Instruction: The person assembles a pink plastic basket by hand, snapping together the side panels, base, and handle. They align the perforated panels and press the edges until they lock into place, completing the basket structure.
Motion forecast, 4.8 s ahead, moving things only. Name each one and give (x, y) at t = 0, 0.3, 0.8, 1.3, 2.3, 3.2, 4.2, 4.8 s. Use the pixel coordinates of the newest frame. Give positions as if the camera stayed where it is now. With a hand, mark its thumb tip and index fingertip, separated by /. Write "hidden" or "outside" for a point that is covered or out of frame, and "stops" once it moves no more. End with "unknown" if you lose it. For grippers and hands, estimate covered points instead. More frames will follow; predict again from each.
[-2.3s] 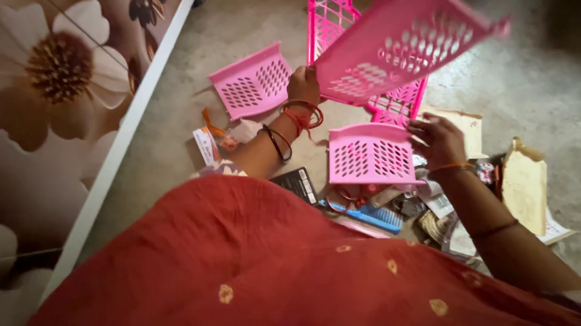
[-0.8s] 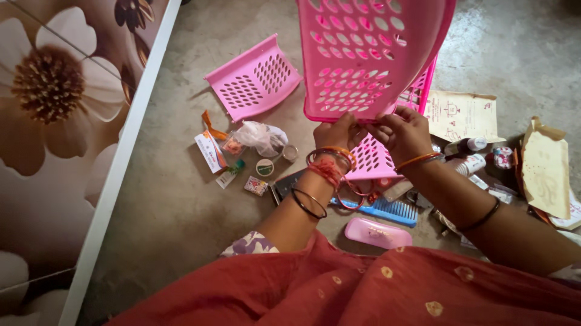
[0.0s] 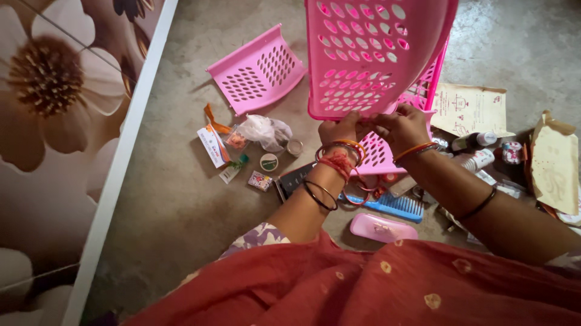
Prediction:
light pink perforated tray: (370, 56) (363, 52) (352, 48) (345, 65) (322, 67) (335, 70) (444, 50) (461, 40)
magenta lattice side panel: (359, 43) (377, 43) (435, 23) (458, 40) (436, 34) (501, 50) (576, 63) outside
magenta lattice side panel: (425, 86) (425, 86) (425, 86) (425, 86) (425, 86) (425, 86) (425, 86) (422, 26)
left hand: (356, 113)/(357, 115) (353, 112)/(354, 111) (360, 116)/(359, 120) (348, 73)/(336, 79) (361, 111)/(350, 96) (347, 117)/(348, 110) (369, 114)/(359, 99) (440, 94)/(429, 59)
right hand: (379, 116)/(379, 109) (380, 114)/(384, 108) (385, 114)/(395, 107) (384, 125)/(401, 108) (391, 115)/(395, 116) (412, 121)/(409, 103) (483, 93)/(485, 86) (524, 76)/(526, 68)

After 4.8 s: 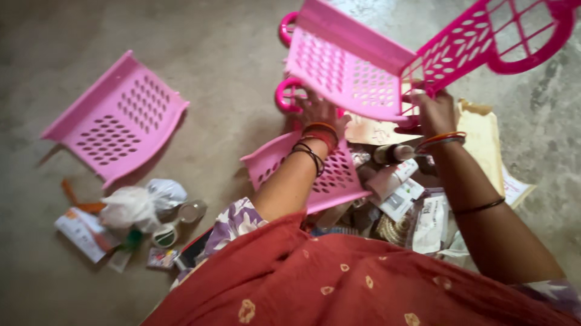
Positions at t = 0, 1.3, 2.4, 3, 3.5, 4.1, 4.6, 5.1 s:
light pink perforated tray: (352, 65) (401, 36) (304, 121) (310, 122) (297, 128) (296, 130) (298, 133) (298, 137)
magenta lattice side panel: (477, 41) (494, 62) (430, 57) (435, 62) (423, 64) (420, 60) (415, 65) (402, 74)
magenta lattice side panel: (295, 86) (236, 56) hidden hidden hidden hidden hidden outside
left hand: (348, 119)/(329, 85) (281, 89)/(268, 32) (180, 140)/(159, 105) (174, 137)/(168, 107) (183, 144)/(176, 118) (198, 149)/(184, 128) (184, 114)/(184, 98) (215, 134)/(218, 121)
right hand: (414, 95)/(415, 85) (437, 95)/(436, 87) (367, 135)/(363, 124) (369, 139)/(367, 129) (359, 142)/(357, 133) (360, 140)/(357, 129) (359, 141)/(357, 130) (354, 148)/(355, 136)

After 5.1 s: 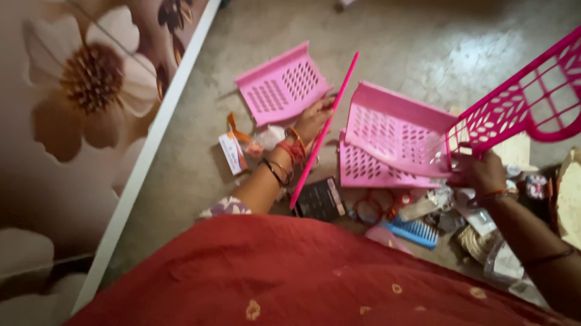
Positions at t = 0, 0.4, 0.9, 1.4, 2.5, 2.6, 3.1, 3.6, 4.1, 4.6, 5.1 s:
light pink perforated tray: (401, 133) (405, 136) (401, 134) (428, 112) (416, 88) (414, 89) (396, 125) (391, 126) (392, 126) (407, 100) (405, 102)
magenta lattice side panel: (536, 93) (499, 123) (499, 120) (554, 107) outside outside (512, 72) (500, 55) (502, 57) (538, 55) (535, 47)
magenta lattice side panel: (325, 129) (337, 135) (338, 126) (338, 78) (356, 65) (355, 64) (340, 45) (353, 32) (306, 39) (300, 19) outside
left hand: (331, 112)/(336, 103) (324, 150)/(325, 140) (310, 200)/(311, 177) (322, 85)/(320, 73) (366, 7)/(353, 32) (366, 5)/(352, 36) (343, 70)/(335, 73) (348, 84)/(341, 72) (330, 97)/(324, 103) (339, 82)/(333, 92) (339, 68)/(337, 76)
right hand: (457, 155)/(460, 145) (455, 161)/(459, 152) (453, 159)/(458, 150) (474, 146)/(480, 138) (488, 112)/(491, 102) (485, 116)/(489, 106) (457, 140)/(461, 133) (446, 137)/(451, 131) (448, 137)/(454, 132) (465, 121)/(472, 114) (465, 116)/(473, 109)

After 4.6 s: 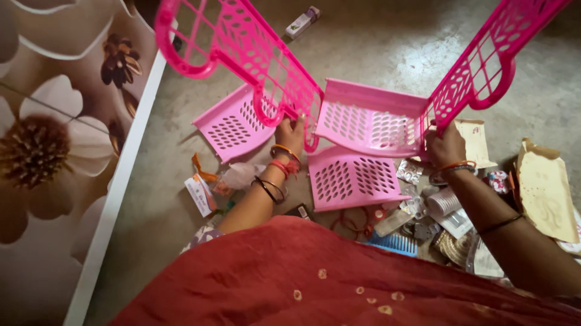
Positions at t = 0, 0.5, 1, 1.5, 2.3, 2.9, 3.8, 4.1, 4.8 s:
light pink perforated tray: (372, 120) (370, 123) (369, 121) (369, 121) (356, 133) (358, 142) (349, 148) (351, 145) (361, 129)
magenta lattice side panel: (484, 63) (479, 58) (476, 52) (471, 50) (463, 63) (460, 72) (411, 81) (396, 80) (378, 81)
magenta lattice side panel: (254, 62) (249, 44) (255, 39) (271, 41) (260, 54) (283, 63) (289, 95) (298, 99) (308, 103)
left hand: (303, 114)/(300, 123) (297, 105)/(298, 110) (300, 105)/(299, 114) (302, 111)/(300, 112) (307, 131)/(308, 126) (303, 134)/(299, 132) (307, 146)/(306, 147) (304, 141)/(303, 133) (308, 102)/(304, 131)
right hand: (431, 133)/(436, 125) (429, 130)/(435, 121) (430, 123)/(436, 115) (428, 122)/(433, 116) (412, 138)/(416, 130) (416, 147)/(417, 137) (394, 150)/(403, 145) (401, 135)/(407, 139) (355, 145)/(356, 127)

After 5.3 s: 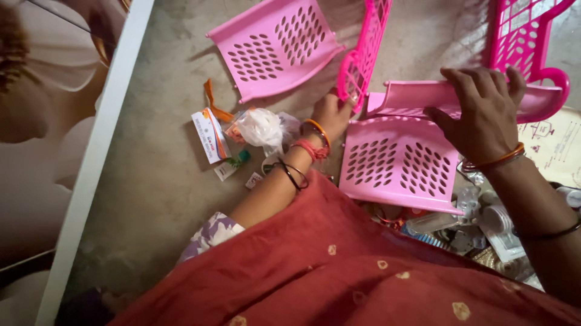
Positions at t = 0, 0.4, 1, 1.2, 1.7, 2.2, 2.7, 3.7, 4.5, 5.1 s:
light pink perforated tray: (463, 100) (451, 103) (457, 97) (456, 95) (456, 99) (456, 98) (461, 99) (463, 98) stops
magenta lattice side panel: (525, 34) (510, 28) (515, 21) (516, 22) (512, 24) (517, 23) (524, 21) (551, 1) (569, 2) (567, 3)
magenta lattice side panel: (366, 45) (364, 40) (365, 40) (365, 46) (365, 46) (369, 47) (387, 41) (399, 2) stops
left hand: (355, 96)/(350, 92) (356, 107)/(352, 106) (352, 107)/(353, 103) (351, 110)/(349, 108) (353, 104)/(351, 101) (356, 106)/(359, 101) (362, 105)/(360, 89) (380, 78)/(377, 89) (373, 84)/(374, 78) (375, 87)/(377, 73)
right hand: (424, 112)/(447, 77) (422, 119)/(436, 90) (430, 111)/(452, 89) (434, 108)/(454, 87) (433, 112)/(455, 90) (434, 110)/(453, 89) (434, 110)/(455, 93) (429, 105)/(449, 78) (430, 98)/(447, 71) (427, 99)/(445, 71)

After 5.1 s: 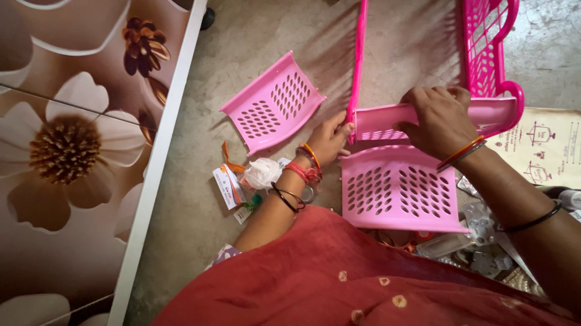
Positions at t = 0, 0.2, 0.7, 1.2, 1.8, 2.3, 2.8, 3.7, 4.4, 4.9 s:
light pink perforated tray: (431, 120) (432, 119) (432, 119) (436, 118) (437, 121) (439, 123) (438, 122) (439, 123) (445, 124) (449, 118)
magenta lattice side panel: (487, 34) (488, 35) (487, 41) (487, 39) (486, 33) (490, 34) (490, 31) (488, 32) (486, 34) (501, 27)
left hand: (352, 126)/(355, 114) (352, 127)/(355, 112) (354, 126)/(355, 116) (367, 121)/(355, 117) (363, 118)/(355, 119) (366, 114)/(354, 111) (363, 115)/(353, 112) (364, 118)/(352, 114) (367, 123)/(364, 122) (365, 131)/(366, 112)
right hand: (398, 129)/(407, 104) (397, 128)/(407, 103) (398, 127)/(405, 103) (387, 105)/(403, 112) (389, 108)/(400, 115) (389, 110)/(399, 114) (389, 111)/(400, 115) (389, 110)/(400, 115) (380, 110)/(378, 116) (377, 105)/(379, 107)

